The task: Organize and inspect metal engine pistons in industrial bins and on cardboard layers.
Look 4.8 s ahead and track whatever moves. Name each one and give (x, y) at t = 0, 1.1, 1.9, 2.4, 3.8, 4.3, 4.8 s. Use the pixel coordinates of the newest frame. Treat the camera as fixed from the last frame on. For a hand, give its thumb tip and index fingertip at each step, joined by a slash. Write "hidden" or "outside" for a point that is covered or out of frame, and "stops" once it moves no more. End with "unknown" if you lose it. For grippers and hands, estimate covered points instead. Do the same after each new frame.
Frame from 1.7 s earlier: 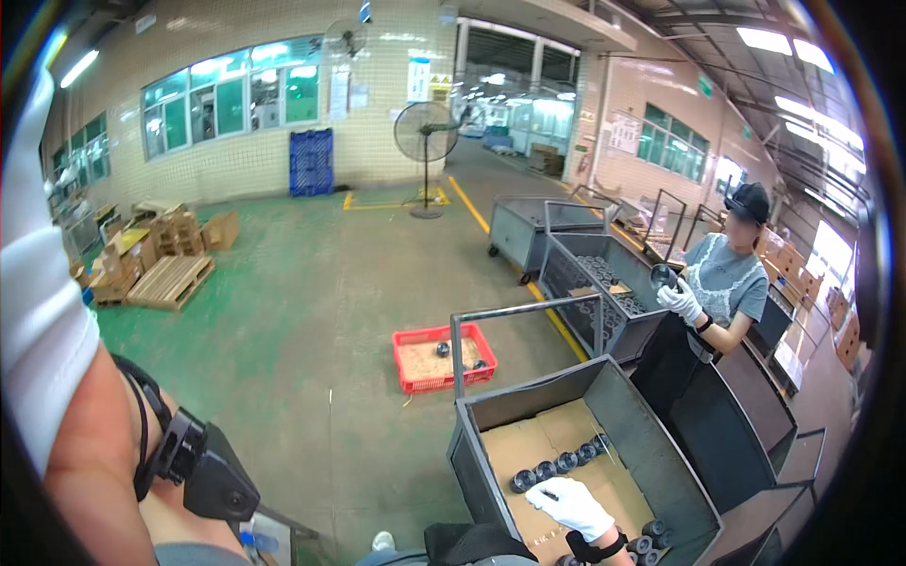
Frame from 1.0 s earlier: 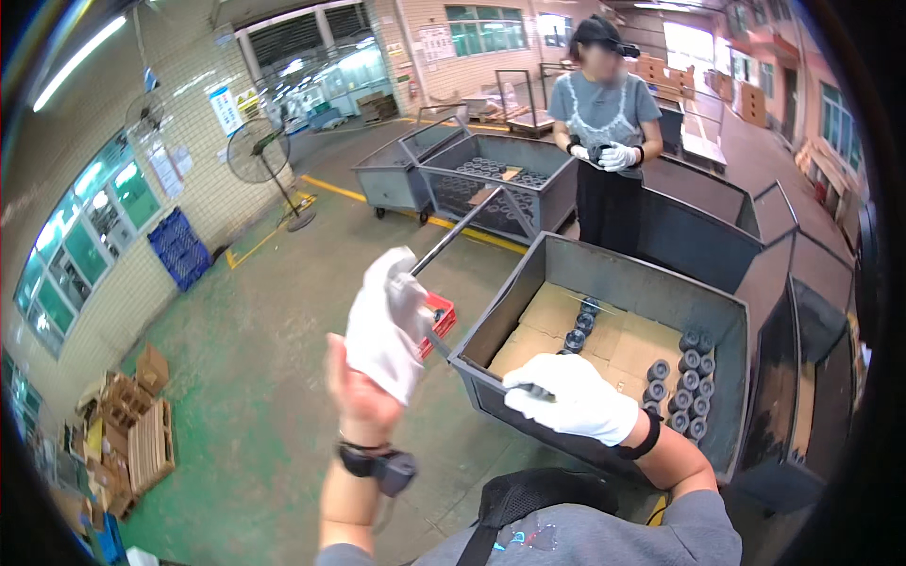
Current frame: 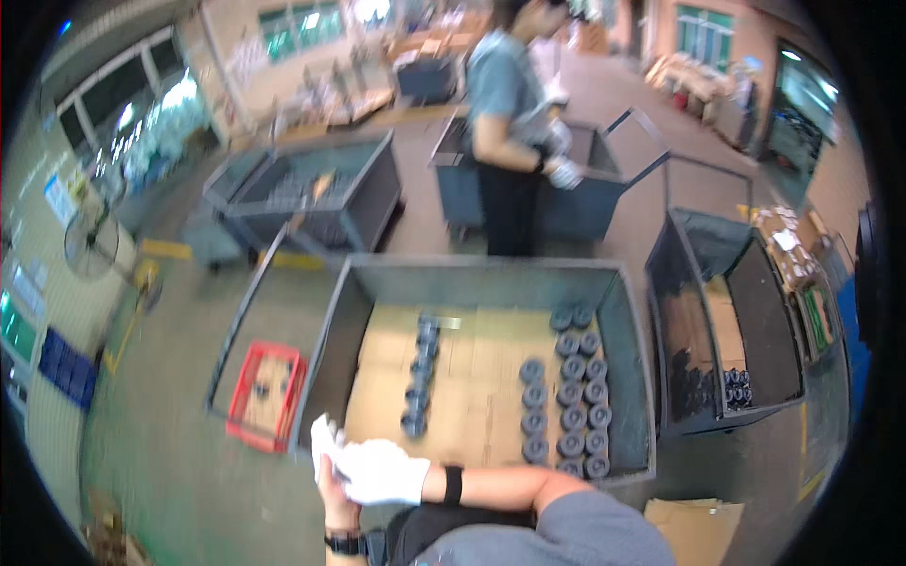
dark grey metal piston: hidden (511, 478) (428, 448) (243, 560) outside outside outside
left hand: (323, 458)/(326, 431) (471, 514)/(481, 512) (393, 544)/(393, 516) outside/(225, 535) outside outside outside
right hand: (344, 478)/(343, 467) (501, 487)/(519, 469) (448, 435)/(417, 434) (285, 526)/(306, 562) (285, 558)/(277, 546) outside outside

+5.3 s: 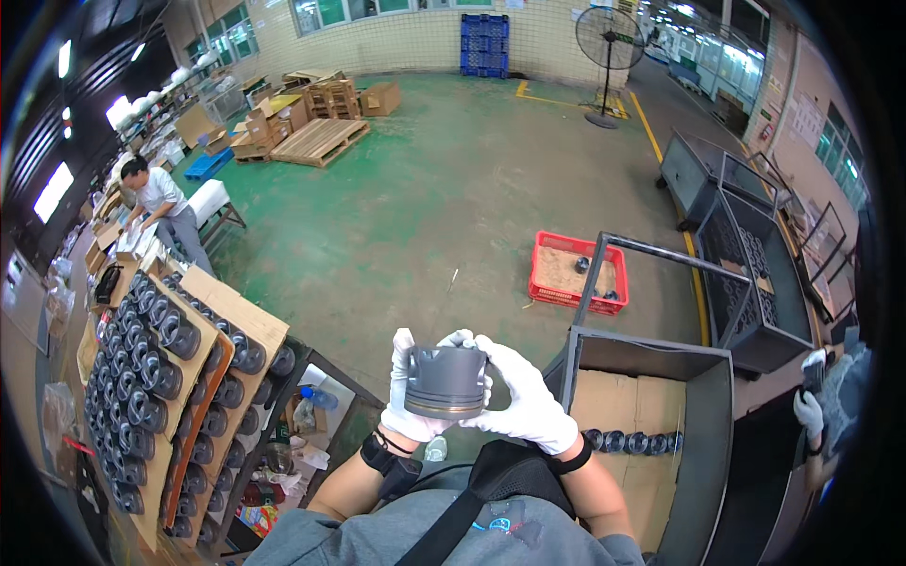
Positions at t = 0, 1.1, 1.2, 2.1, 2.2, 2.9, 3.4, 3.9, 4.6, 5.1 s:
dark grey metal piston: (446, 382) (493, 361) (492, 364) (459, 355) (441, 347) (596, 442) (574, 475) (581, 463) stops
dark grey metal piston: (577, 544) (577, 544) (577, 544) (577, 544) (577, 544) (577, 544) (577, 544) (577, 544) (577, 529) (600, 472)
left hand: (395, 330)/(467, 335) (460, 314)/(503, 330) (459, 321)/(497, 333) (422, 306)/(472, 324) (424, 308)/(477, 329) (572, 425)/(581, 411) (518, 496)/(513, 503) (499, 493)/(501, 482) (504, 487)/(526, 494) (443, 417)/(451, 419)
right hand: (466, 425)/(478, 344) (482, 393)/(526, 332) (481, 401)/(529, 332) (476, 383)/(478, 371) (463, 389)/(469, 355) (564, 461)/(570, 444) (555, 490)/(561, 485) (543, 511)/(555, 524) (575, 521)/(574, 536) (609, 475)/(605, 463)

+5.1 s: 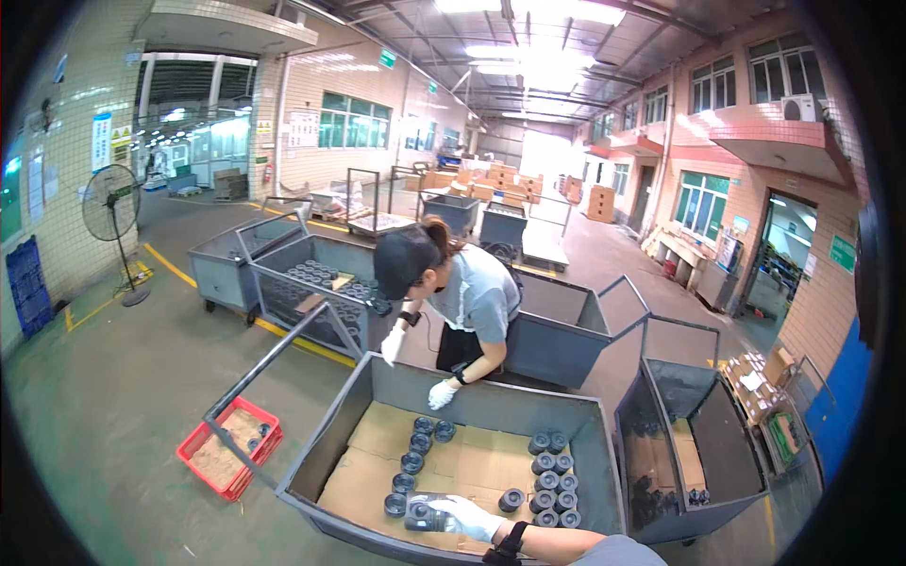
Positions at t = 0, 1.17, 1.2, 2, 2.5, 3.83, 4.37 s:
dark grey metal piston: (428, 512) outside outside outside outside outside outside
right hand: (432, 504)/(421, 504) outside outside outside outside outside outside

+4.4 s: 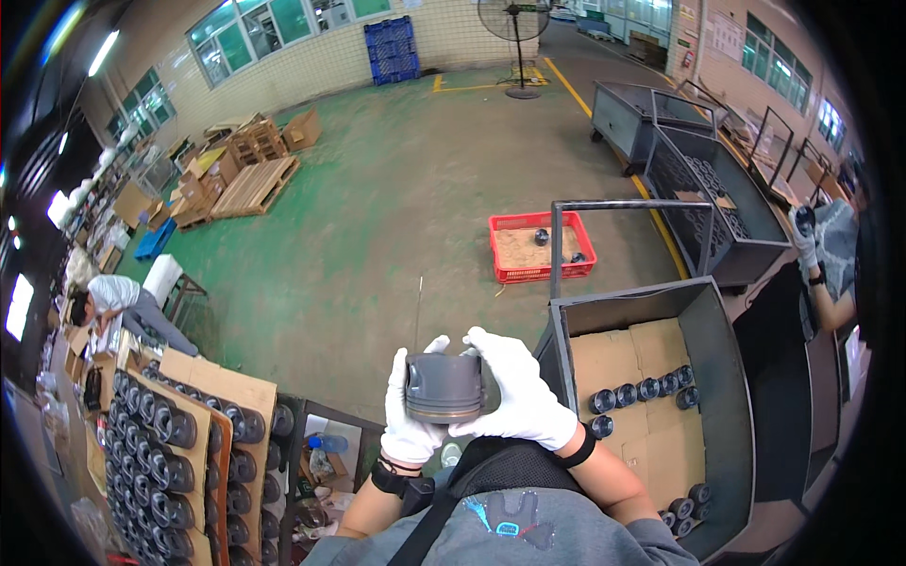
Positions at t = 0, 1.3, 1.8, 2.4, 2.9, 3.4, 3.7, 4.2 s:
dark grey metal piston: (444, 388) (514, 384) (641, 453) (625, 418) stops
dark grey metal piston: hidden hidden (589, 521) (589, 521) (591, 514) (624, 422) (495, 386) (371, 384)
left hand: (397, 355)/(442, 343) (480, 324)/(528, 338) (573, 499)/(582, 497) (554, 511)/(564, 511) (543, 506)/(547, 511) (534, 471)/(557, 401) (502, 429)/(487, 330) (334, 380)/(369, 357)
right hand: (459, 427)/(475, 333) (540, 407)/(545, 368) (625, 474)/(628, 467) (618, 455)/(617, 459) (580, 515)/(601, 518) (657, 433)/(610, 401) (543, 365)/(483, 384) (463, 375)/(445, 374)

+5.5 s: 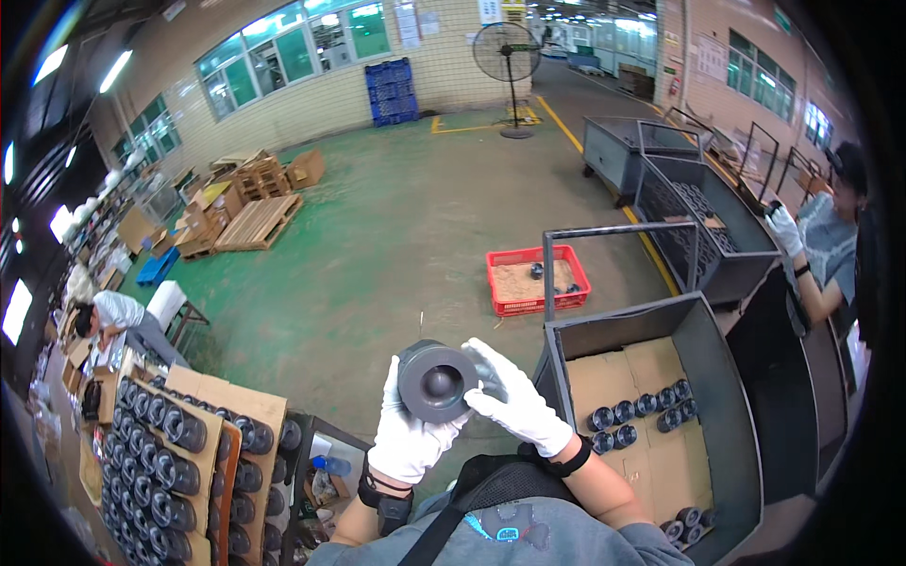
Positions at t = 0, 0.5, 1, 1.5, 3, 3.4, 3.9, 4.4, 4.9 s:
dark grey metal piston: (436, 381) (413, 392) (442, 369) (570, 398) (389, 471) (360, 453) (297, 346) (227, 367) (184, 365)
left hand: (390, 366)/(433, 355) (364, 382)/(418, 370) (430, 351)/(459, 361) (569, 378)/(586, 393) (359, 462)/(383, 445) (337, 452)/(359, 435) (280, 351)/(306, 328) (222, 400)/(228, 360) (188, 395)/(184, 380)
right hand: (465, 402)/(467, 352) (463, 415)/(482, 397) (531, 454)/(540, 448) (589, 541)/(585, 542) (581, 459)/(578, 458) (551, 452)/(545, 451) (478, 369)/(478, 372) (300, 273)/(305, 273) (164, 314)/(162, 319)

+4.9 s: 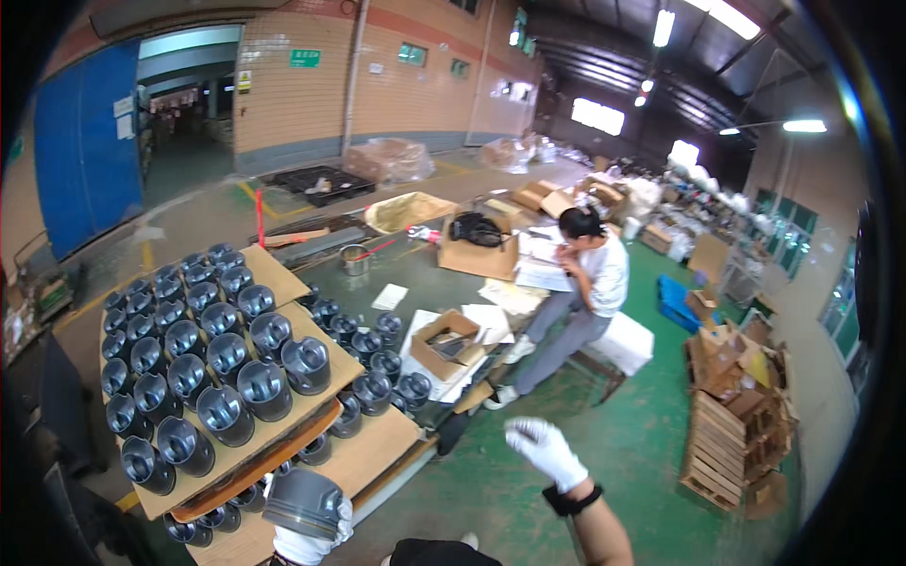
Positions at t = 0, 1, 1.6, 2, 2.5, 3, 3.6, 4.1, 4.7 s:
dark grey metal piston: (303, 504) outside hidden hidden hidden hidden hidden hidden hidden
small open cardboard box: (447, 344) (434, 312) (130, 381) (132, 402) (132, 402) (132, 402) (132, 402) hidden hidden
left hand: (267, 483)/(307, 483) outside unknown
right hand: (507, 437)/(508, 427) (415, 332)/(415, 316) (157, 428)/(158, 392) (131, 393)/(118, 392) (148, 400)/(151, 399) unknown

